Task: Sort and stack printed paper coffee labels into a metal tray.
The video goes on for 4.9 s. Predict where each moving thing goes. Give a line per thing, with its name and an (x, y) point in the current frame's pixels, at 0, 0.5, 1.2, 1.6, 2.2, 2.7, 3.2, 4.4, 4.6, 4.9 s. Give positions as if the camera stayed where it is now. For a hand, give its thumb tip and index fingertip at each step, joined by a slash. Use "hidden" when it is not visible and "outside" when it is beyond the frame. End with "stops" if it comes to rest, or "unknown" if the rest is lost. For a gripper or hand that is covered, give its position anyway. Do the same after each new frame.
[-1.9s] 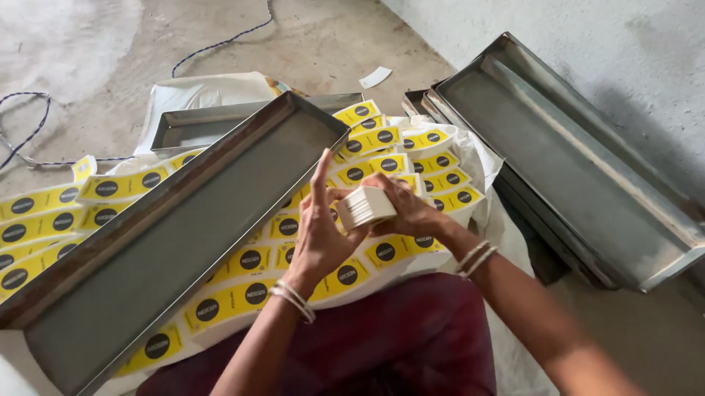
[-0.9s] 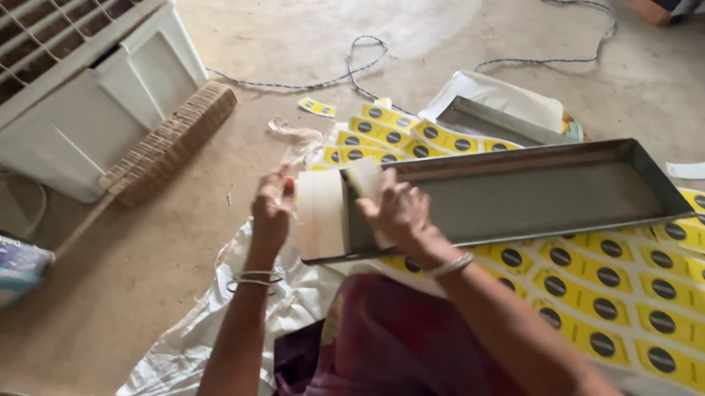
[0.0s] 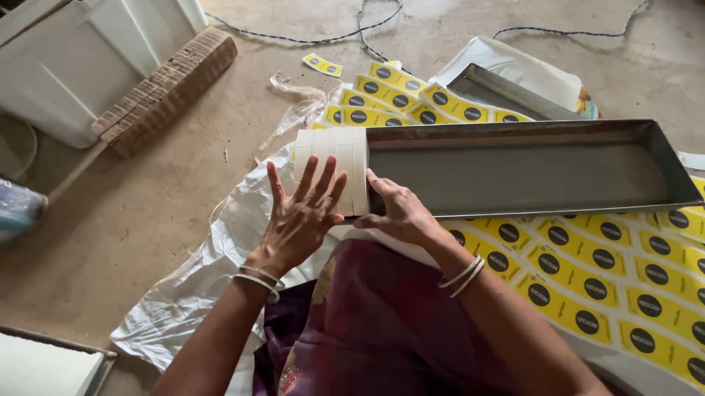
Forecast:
stack of yellow coffee labels: (357, 172) (343, 184) stops
stack of yellow coffee labels: outside outside outside outside outside outside outside (696, 292) (687, 287) (586, 237)
left hand: (344, 219)/(344, 172) (348, 220)/(347, 188) (703, 233)/(696, 235) outside outside/(698, 262) outside outside (540, 277)/(541, 245) (318, 199)/(307, 184) (181, 194)/(186, 180)
right hand: (357, 227)/(369, 167) (355, 215)/(370, 167) outside outside outside outside outside (653, 293)/(637, 263) (691, 312)/(675, 268) (605, 258)/(608, 217)

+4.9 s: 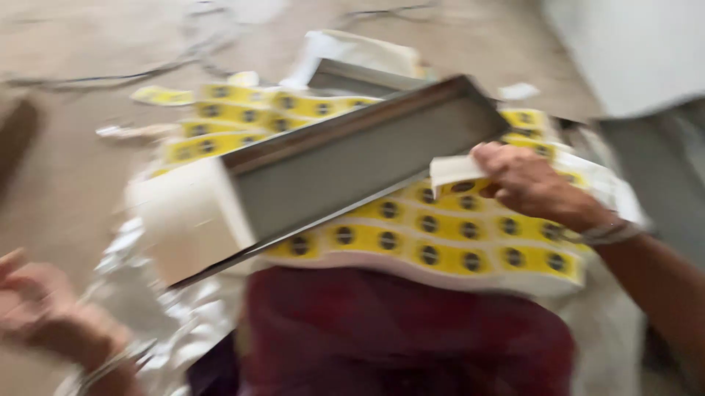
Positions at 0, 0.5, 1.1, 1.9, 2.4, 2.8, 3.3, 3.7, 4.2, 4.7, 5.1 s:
stack of yellow coffee labels: (468, 176) (260, 203) (254, 199) (259, 203) (271, 195) stops
left hand: (55, 264)/(57, 247) (192, 221)/(201, 191) (267, 243)/(254, 202) (252, 237)/(233, 200) (291, 241)/(277, 205) (542, 247)/(555, 233) (619, 232)/(644, 236) (619, 238)/(614, 237) (613, 243)/(612, 247) (633, 246)/(620, 247) (617, 248)/(614, 250)
right hand: (487, 188)/(479, 154) (254, 196)/(273, 183) (277, 238)/(271, 193) (283, 198)/(269, 190) (279, 214)/(266, 208) (577, 220)/(572, 206) (609, 252)/(617, 254) (613, 245)/(618, 259) (596, 262)/(609, 250) (600, 264)/(622, 266) (619, 256)/(611, 242)

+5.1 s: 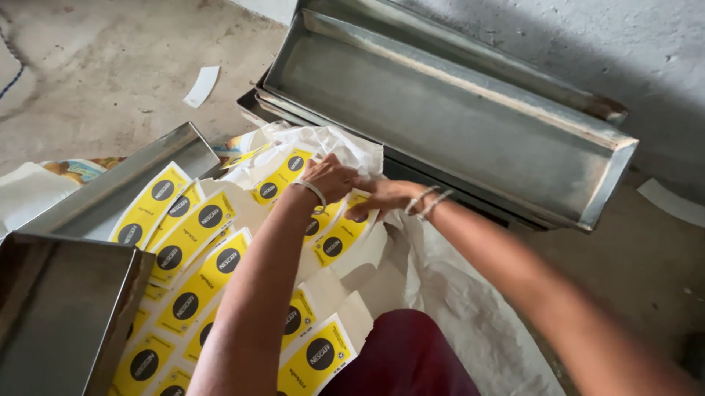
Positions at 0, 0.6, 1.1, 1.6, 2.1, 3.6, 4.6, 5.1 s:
stack of yellow coffee labels: (345, 231) (346, 233) (438, 254) (157, 353) outside (192, 369) outside outside
left hand: (352, 185)/(355, 183) (355, 185)/(357, 171) (418, 241)/(418, 191) outside/(14, 388) (194, 391)/(52, 387) outside outside outside
right hand: (347, 214)/(341, 191) (349, 236)/(358, 214) (446, 258)/(454, 228) (198, 365)/(179, 314) outside (217, 314)/(205, 268) outside outside

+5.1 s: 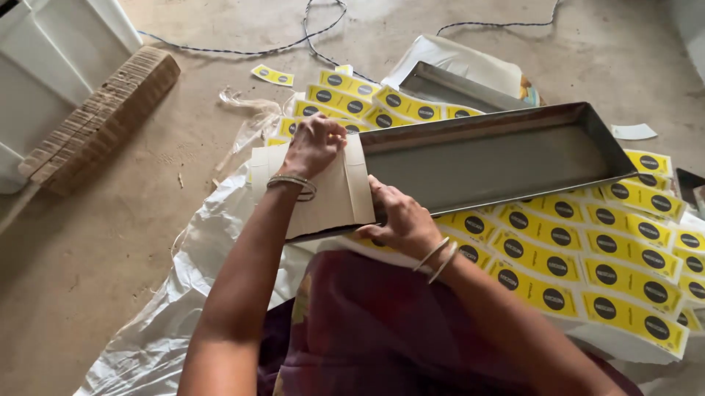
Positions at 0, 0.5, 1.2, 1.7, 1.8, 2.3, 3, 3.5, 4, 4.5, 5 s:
stack of yellow coffee labels: (358, 179) (362, 187) (339, 187) stops
left hand: (342, 141)/(342, 138) (345, 159)/(344, 134) (374, 240)/(385, 204) unknown
right hand: (352, 237)/(364, 178) (355, 224)/(374, 177) (366, 191)/(351, 192) outside outside (698, 286)/outside (702, 288)/outside outside outside outside outside

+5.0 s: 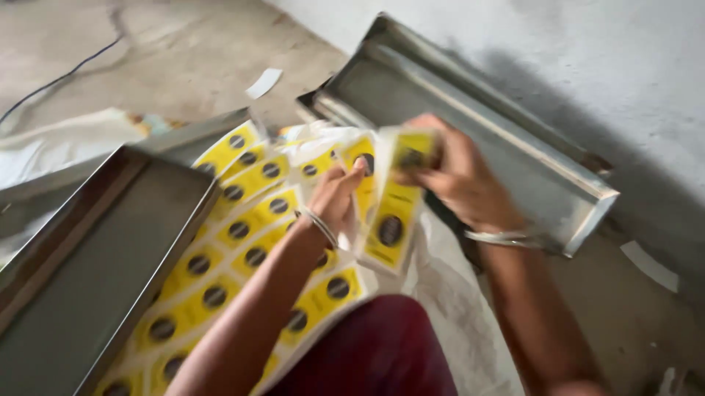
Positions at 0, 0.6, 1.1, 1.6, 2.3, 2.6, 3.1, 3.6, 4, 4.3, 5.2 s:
stack of yellow coffee labels: (399, 198) (176, 383) (195, 334) (180, 359) (197, 358) (193, 391) outside outside outside outside outside
left hand: (356, 158)/(370, 156) outside/(135, 338) outside/(95, 393) (251, 335)/(175, 302) (230, 376)/(137, 343) (219, 387)/(108, 364) outside outside outside outside outside
right hand: (401, 180)/(402, 153) (239, 346)/(215, 306) (231, 312)/(191, 306) (259, 301)/(208, 288) (284, 302)/(233, 278) (266, 331)/(241, 303) outside/(15, 378) outside outside outside outside

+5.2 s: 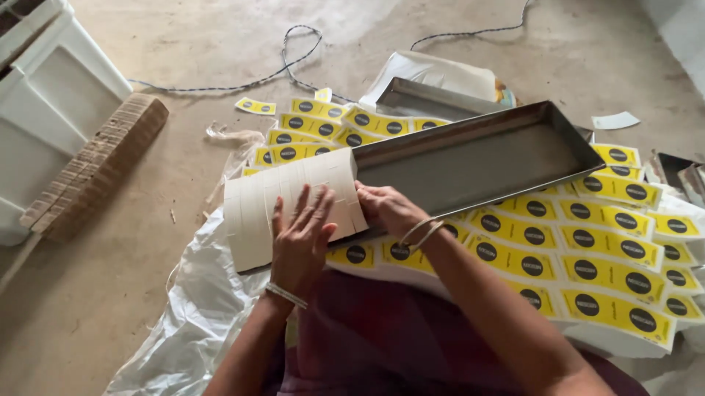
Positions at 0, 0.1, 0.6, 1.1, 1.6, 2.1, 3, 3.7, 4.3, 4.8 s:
stack of yellow coffee labels: (661, 288) (661, 288) (661, 288) (661, 288) (661, 288) (661, 288) (670, 294) (683, 293) outside (693, 259)
left hand: (335, 224)/(330, 191) (340, 231)/(337, 199) (345, 240)/(347, 213) (410, 216)/(417, 184) (647, 279)/(660, 276) (653, 275)/(666, 278) (674, 287)/(685, 288) (641, 292)/(656, 293) (676, 290)/(678, 293) outside
right hand: (356, 193)/(346, 187) (356, 203)/(349, 189) (361, 243)/(353, 191) (372, 231)/(361, 206) (660, 378)/(673, 371) (642, 292)/(654, 290) (637, 296)/(662, 284) (647, 291)/(663, 290) outside (645, 267)/(629, 247)

